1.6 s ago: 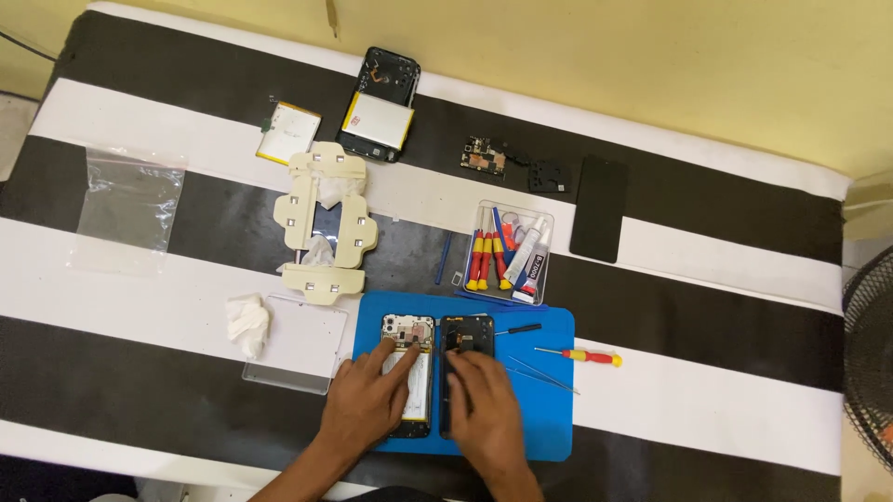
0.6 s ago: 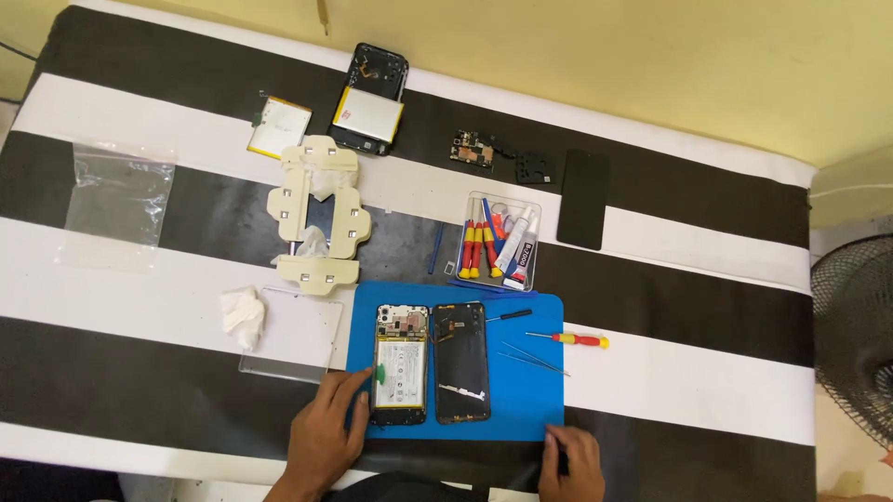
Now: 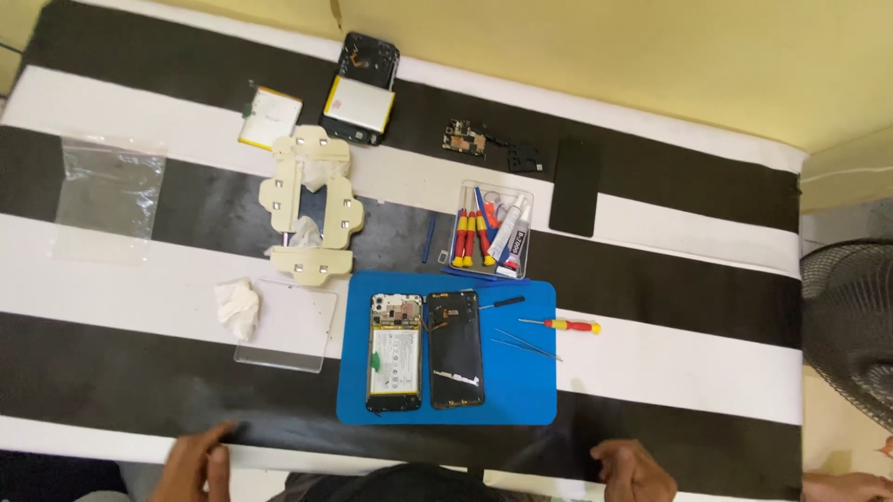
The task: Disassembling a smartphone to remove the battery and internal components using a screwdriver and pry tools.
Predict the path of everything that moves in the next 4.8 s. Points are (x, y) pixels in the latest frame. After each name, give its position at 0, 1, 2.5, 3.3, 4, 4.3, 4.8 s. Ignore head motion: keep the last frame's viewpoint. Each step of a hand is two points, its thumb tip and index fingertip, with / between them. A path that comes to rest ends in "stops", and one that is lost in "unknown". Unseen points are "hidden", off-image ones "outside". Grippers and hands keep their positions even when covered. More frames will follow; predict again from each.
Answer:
thin silver metal bracket: (456, 376) (452, 383) (453, 359) (388, 332) stops
left hand: (222, 450)/(235, 424) (361, 382)/(367, 364) (379, 379)/(376, 350) (368, 375)/(369, 343) (385, 364)/(378, 333) stops
right hand: (622, 440)/(590, 452) (462, 394)/(467, 379) (468, 370)/(466, 361) (406, 338)/(399, 331) (401, 343)/(402, 323) (406, 337)/(406, 321) (407, 346)/(404, 328)

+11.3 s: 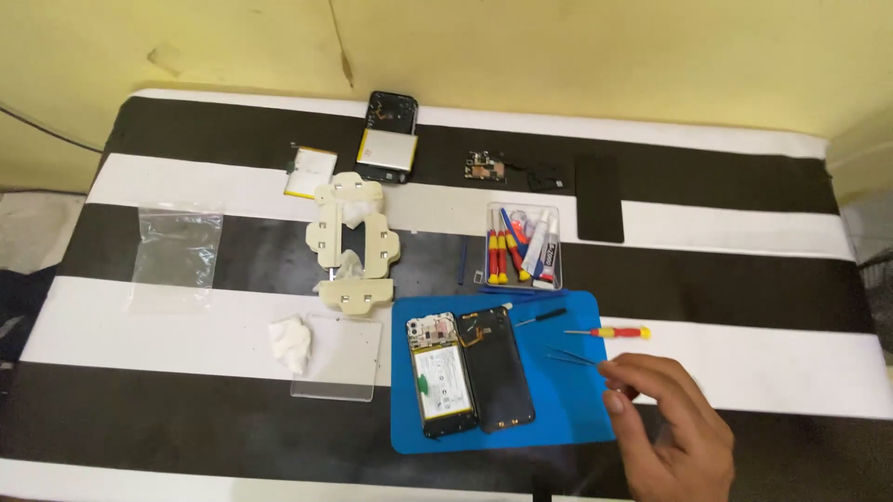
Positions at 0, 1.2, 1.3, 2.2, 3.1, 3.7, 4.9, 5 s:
thin silver metal bracket: (435, 346) (443, 345) (444, 346) (464, 372) (459, 364) stops
open smartphone with exposed battery: (441, 375) (441, 380) (439, 382) (457, 406) stops
right hand: (610, 392)/(605, 371) (466, 361)/(461, 343) (468, 363)/(461, 344) (485, 399)/(484, 384) (487, 394)/(482, 378) (481, 385)/(481, 384) stops

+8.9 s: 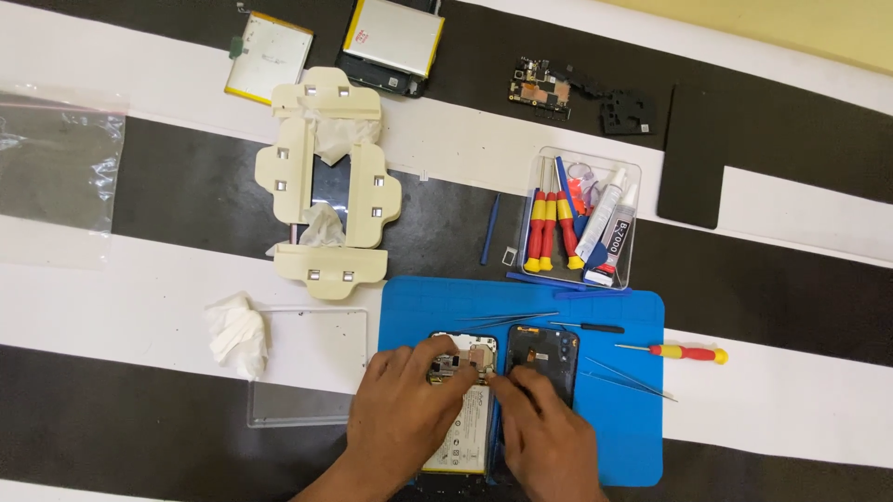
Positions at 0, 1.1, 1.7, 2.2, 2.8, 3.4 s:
red and yellow screwdriver: (681, 351) (681, 351) (682, 357) (691, 372) (700, 435) (628, 440)
left hand: (458, 387)/(471, 371) (449, 397)/(480, 375) stops
right hand: (498, 406)/(498, 374) (491, 387)/(497, 376) (689, 374)/(694, 357) (708, 393)/(706, 378) (722, 442)/(732, 426) (628, 441)/(689, 440)

